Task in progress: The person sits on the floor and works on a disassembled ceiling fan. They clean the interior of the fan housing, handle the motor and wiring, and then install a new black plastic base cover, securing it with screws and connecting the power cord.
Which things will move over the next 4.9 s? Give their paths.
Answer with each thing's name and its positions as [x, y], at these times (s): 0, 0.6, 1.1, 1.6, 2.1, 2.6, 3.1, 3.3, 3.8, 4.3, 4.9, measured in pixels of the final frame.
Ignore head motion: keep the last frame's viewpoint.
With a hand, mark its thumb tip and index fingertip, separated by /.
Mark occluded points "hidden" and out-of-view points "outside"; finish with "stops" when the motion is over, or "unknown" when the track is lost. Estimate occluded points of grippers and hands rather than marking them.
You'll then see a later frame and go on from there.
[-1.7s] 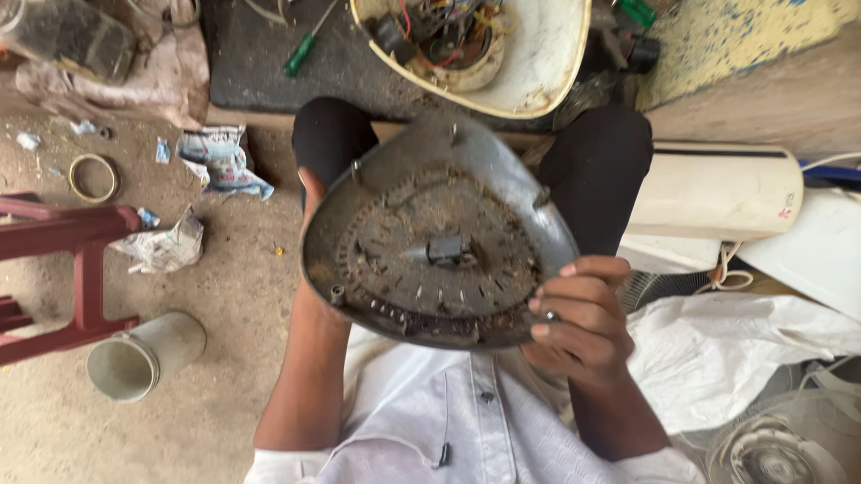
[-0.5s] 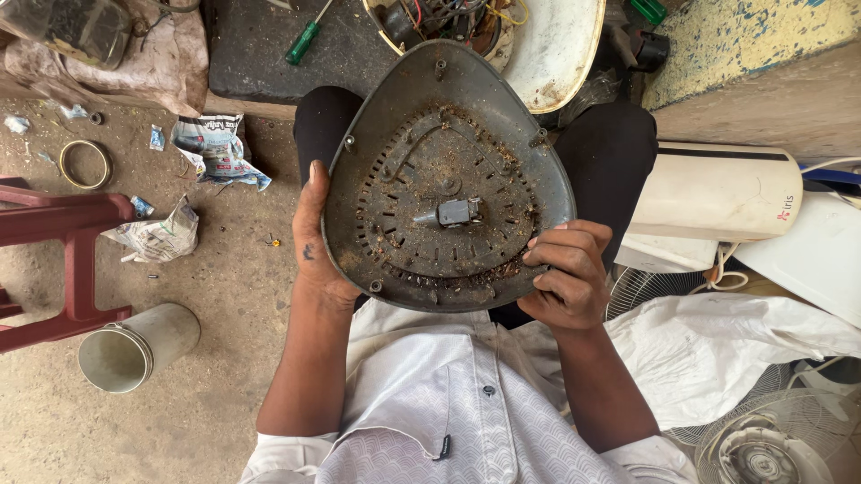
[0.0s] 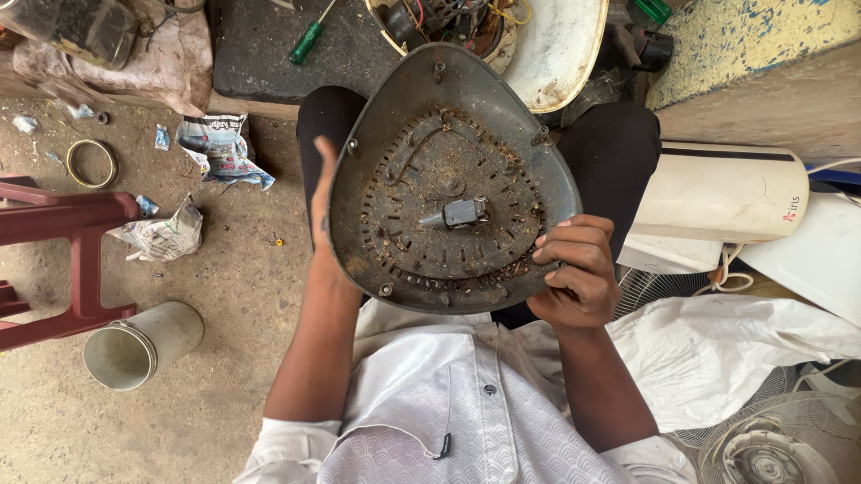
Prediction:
dark grey triangular plastic base cover: [452, 188] [453, 277] [439, 180] [423, 178] [420, 179] [388, 152] [353, 156] [350, 153] [356, 147] [358, 145] [375, 156]
small black plastic piece: hidden hidden [339, 266] [326, 267] [328, 266] [302, 258] [282, 267] [284, 264] [293, 261] [293, 265] [302, 268]
left hand: [312, 142]/[385, 134] [369, 129]/[446, 129] [319, 215]/[351, 233] [308, 225]/[340, 235] [325, 239]/[346, 221] [273, 230]/[302, 208] [244, 240]/[273, 209] [246, 245]/[276, 207] [261, 238]/[287, 214] [268, 245]/[285, 222] [284, 247]/[299, 228]
right hand: [505, 266]/[557, 276] [571, 302]/[609, 287] [510, 239]/[517, 218] [506, 230]/[501, 205] [536, 212]/[502, 203] [515, 207]/[492, 175] [476, 200]/[462, 169] [472, 186]/[457, 167] [479, 180]/[466, 156] [477, 202]/[473, 165] [491, 215]/[490, 183]

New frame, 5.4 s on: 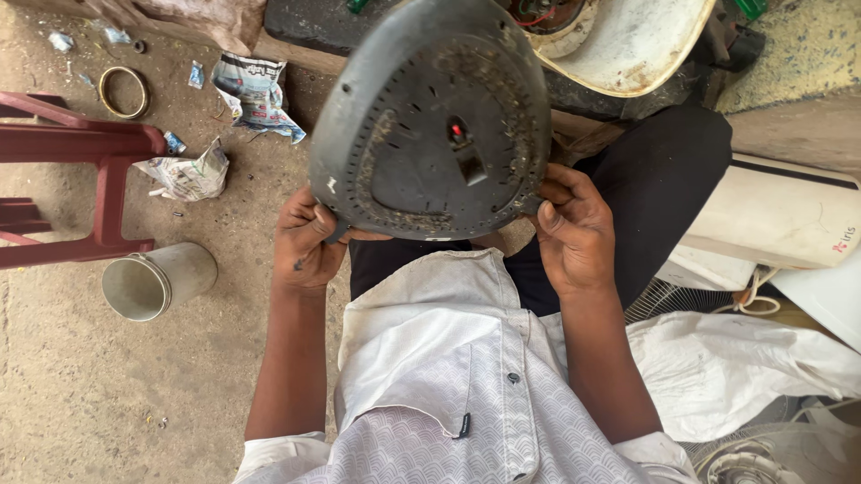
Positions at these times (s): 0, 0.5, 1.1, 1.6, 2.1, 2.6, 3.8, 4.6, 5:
dark grey triangular plastic base cover: [430, 128] [420, 123] [418, 123] [378, 106] [421, 204] [430, 127] [454, 154] [416, 137] [446, 140]
small black plastic piece: [338, 233] [329, 228] [329, 227] [299, 215] hidden hidden hidden hidden hidden
left hand: [326, 205]/[347, 182] [307, 197]/[330, 172] [309, 194]/[335, 170] [280, 190]/[288, 159] [308, 240]/[311, 222] [251, 167]/[261, 170] [325, 141]/[377, 123] [295, 147]/[341, 122] [306, 144]/[350, 131]
right hand: [543, 200]/[543, 168] [540, 199]/[539, 159] [533, 194]/[536, 154] [533, 156]/[516, 132] [497, 131]/[468, 126] [521, 137]/[502, 126] [648, 160]/[586, 122] [555, 160]/[515, 163] [522, 161]/[519, 147]

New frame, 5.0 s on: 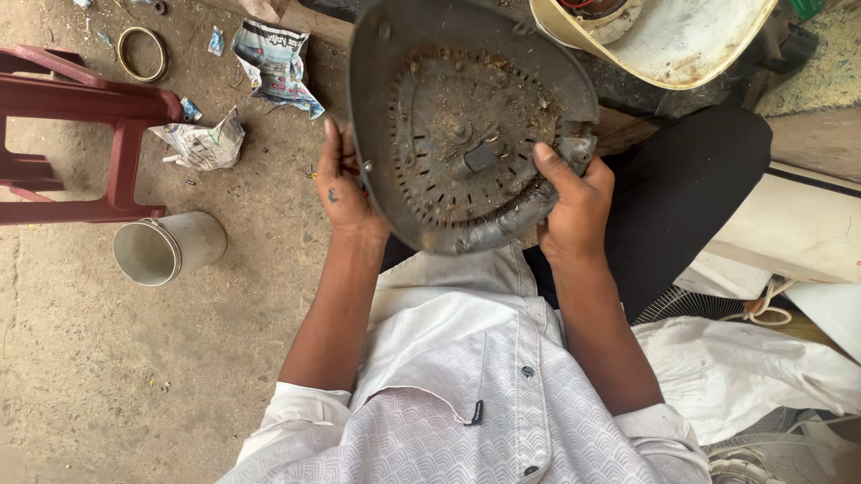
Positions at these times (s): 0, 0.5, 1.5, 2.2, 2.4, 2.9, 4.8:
dark grey triangular plastic base cover: [468, 124] [473, 127] [694, 160] [736, 184] [735, 178] [619, 161] [146, 131]
small black plastic piece: hidden hidden [392, 159] [442, 203] [456, 215] [504, 256] hidden
left hand: [323, 121]/[369, 110] [353, 126]/[386, 114] [385, 116]/[420, 116] [589, 271]/[606, 233] [598, 262]/[609, 230] [559, 319]/[553, 214] [113, 226]/[159, 205]
right hand: [545, 150]/[543, 136] [545, 150]/[547, 131] [702, 211]/[687, 175] [612, 213]/[607, 208] [615, 213]/[611, 206] [623, 216]/[587, 204] [492, 62]/[469, 48]

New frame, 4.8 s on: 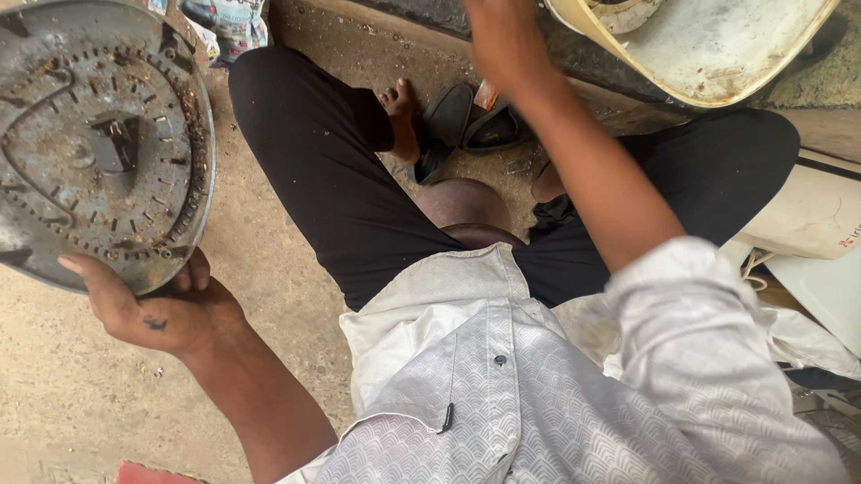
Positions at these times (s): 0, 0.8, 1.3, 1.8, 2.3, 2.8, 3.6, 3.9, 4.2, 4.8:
dark grey triangular plastic base cover: [91, 141] [122, 169] [137, 169] [138, 137] [179, 77] [181, 80] [174, 83] [167, 79] [138, 74] [138, 62]
left hand: [63, 259]/[117, 224] [78, 279]/[116, 219] [68, 280]/[105, 216] [72, 249]/[92, 182] [91, 185]/[145, 145] [91, 183]/[130, 133] [86, 183]/[125, 136] [72, 180]/[119, 133] [54, 181]/[84, 127] [111, 192]/[108, 136]
right hand: [488, 45]/[463, 28] [547, 116]/[550, 121] [578, 108]/[573, 123] [580, 137]/[581, 143] [589, 153]/[586, 156] [658, 162]/[645, 164] [787, 243]/[776, 244] [713, 214]/[705, 210] [638, 175]/[627, 172] [582, 175]/[592, 152]

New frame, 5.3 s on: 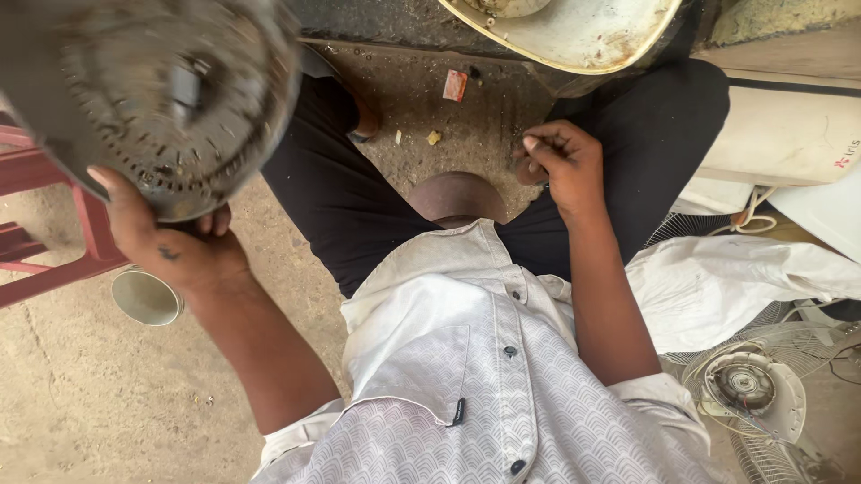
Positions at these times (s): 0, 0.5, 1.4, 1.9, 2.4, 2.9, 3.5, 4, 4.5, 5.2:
dark grey triangular plastic base cover: [155, 87] [185, 11] outside outside outside outside [333, 141] [392, 142] [377, 134] [376, 162]
small black plastic piece: hidden hidden [451, 152] [471, 106] [413, 70] [360, 36] hidden hidden hidden hidden
left hand: [89, 176]/[152, 155] [172, 51]/[192, 63] [461, 162]/[463, 132] [465, 116]/[455, 64] [356, 70]/[308, 35] outside [291, 206]/[285, 160] [337, 205]/[347, 154] [356, 222]/[357, 179] [398, 272]/[387, 241]
right hand: [525, 137]/[525, 124] [564, 138]/[563, 117] [487, 163]/[484, 144] [492, 73]/[462, 85] [416, 38]/[415, 24] [451, 109]/[443, 98] [492, 124]/[474, 113] [510, 159]/[490, 134] [482, 164]/[504, 112] [444, 160]/[446, 142]

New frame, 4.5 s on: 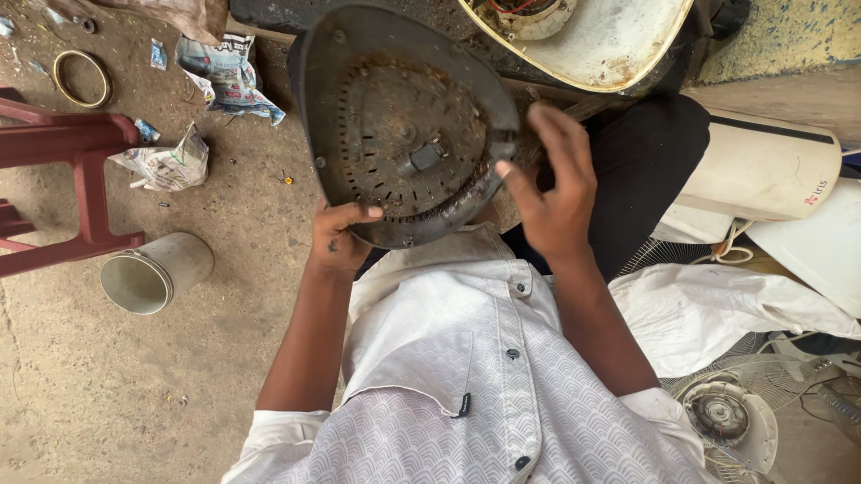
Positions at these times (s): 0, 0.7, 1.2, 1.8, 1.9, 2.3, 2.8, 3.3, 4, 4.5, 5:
dark grey triangular plastic base cover: [406, 128] [420, 144] [447, 132] [446, 137] [449, 137] [448, 126] [457, 161] [429, 147] [416, 152] [386, 128] [409, 145]
left hand: [371, 214]/[374, 173] [412, 263]/[405, 231] [434, 264]/[428, 203] [422, 305]/[452, 231] [412, 299]/[442, 213] [389, 275]/[427, 206] [394, 211]/[448, 154] [372, 220]/[426, 168] [366, 203]/[421, 162] [341, 195]/[391, 146] [376, 216]/[415, 149]
right hand: [502, 165]/[526, 118] [472, 155]/[477, 137] [496, 138]/[493, 129] [501, 140]/[499, 137] [502, 138]/[501, 137] [496, 137]/[499, 135] [509, 152]/[503, 145] [479, 140]/[479, 134] [460, 137]/[461, 139] [424, 158]/[426, 121] [425, 188]/[441, 136]

